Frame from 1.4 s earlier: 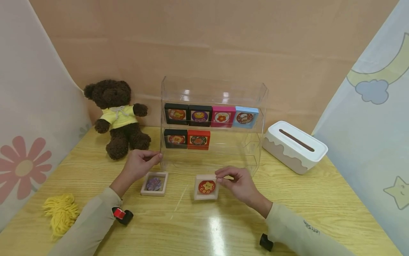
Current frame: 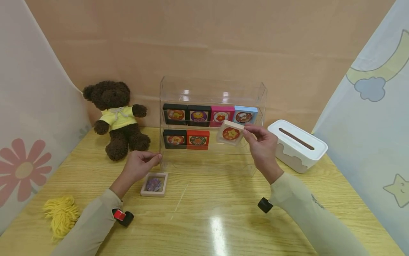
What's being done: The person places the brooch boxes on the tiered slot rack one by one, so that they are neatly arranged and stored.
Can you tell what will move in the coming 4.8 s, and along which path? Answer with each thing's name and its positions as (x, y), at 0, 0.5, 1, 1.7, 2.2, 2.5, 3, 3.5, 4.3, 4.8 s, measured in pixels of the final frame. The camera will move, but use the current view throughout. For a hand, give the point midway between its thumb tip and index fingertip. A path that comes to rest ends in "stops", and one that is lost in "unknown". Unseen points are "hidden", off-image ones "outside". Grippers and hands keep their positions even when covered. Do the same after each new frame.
pale pink box with red star brooch: (231, 134) (226, 133) (221, 137) (219, 140) stops
right hand: (248, 130) (242, 128) (236, 131) (233, 134) (233, 135) (233, 136) (235, 135) (213, 148) (172, 180) (163, 184)

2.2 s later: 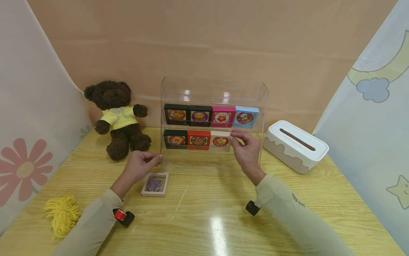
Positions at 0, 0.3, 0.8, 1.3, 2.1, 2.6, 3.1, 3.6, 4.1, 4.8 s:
pale pink box with purple brooch: (155, 184) (155, 184) (155, 184) (155, 184) (155, 184) (155, 184) (155, 185) (159, 190) (163, 195) (168, 192)
right hand: (234, 136) (234, 136) (236, 135) (214, 148) (173, 180) (164, 185) (163, 184) (168, 187) (172, 194) (179, 189)

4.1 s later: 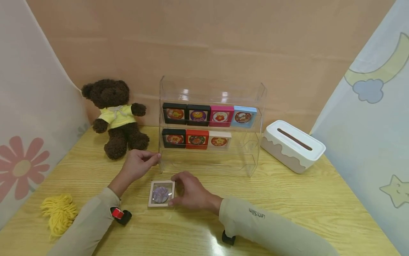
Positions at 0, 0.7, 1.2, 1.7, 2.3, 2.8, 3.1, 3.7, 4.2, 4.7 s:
pale pink box with purple brooch: (161, 194) (166, 191) (178, 185) (193, 180) (215, 166) (236, 149) (247, 140) (249, 129) (245, 133) (242, 137)
right hand: (170, 193) (177, 188) (193, 182) (209, 179) (232, 165) (254, 146) (266, 136) (267, 125) (262, 127) (257, 131)

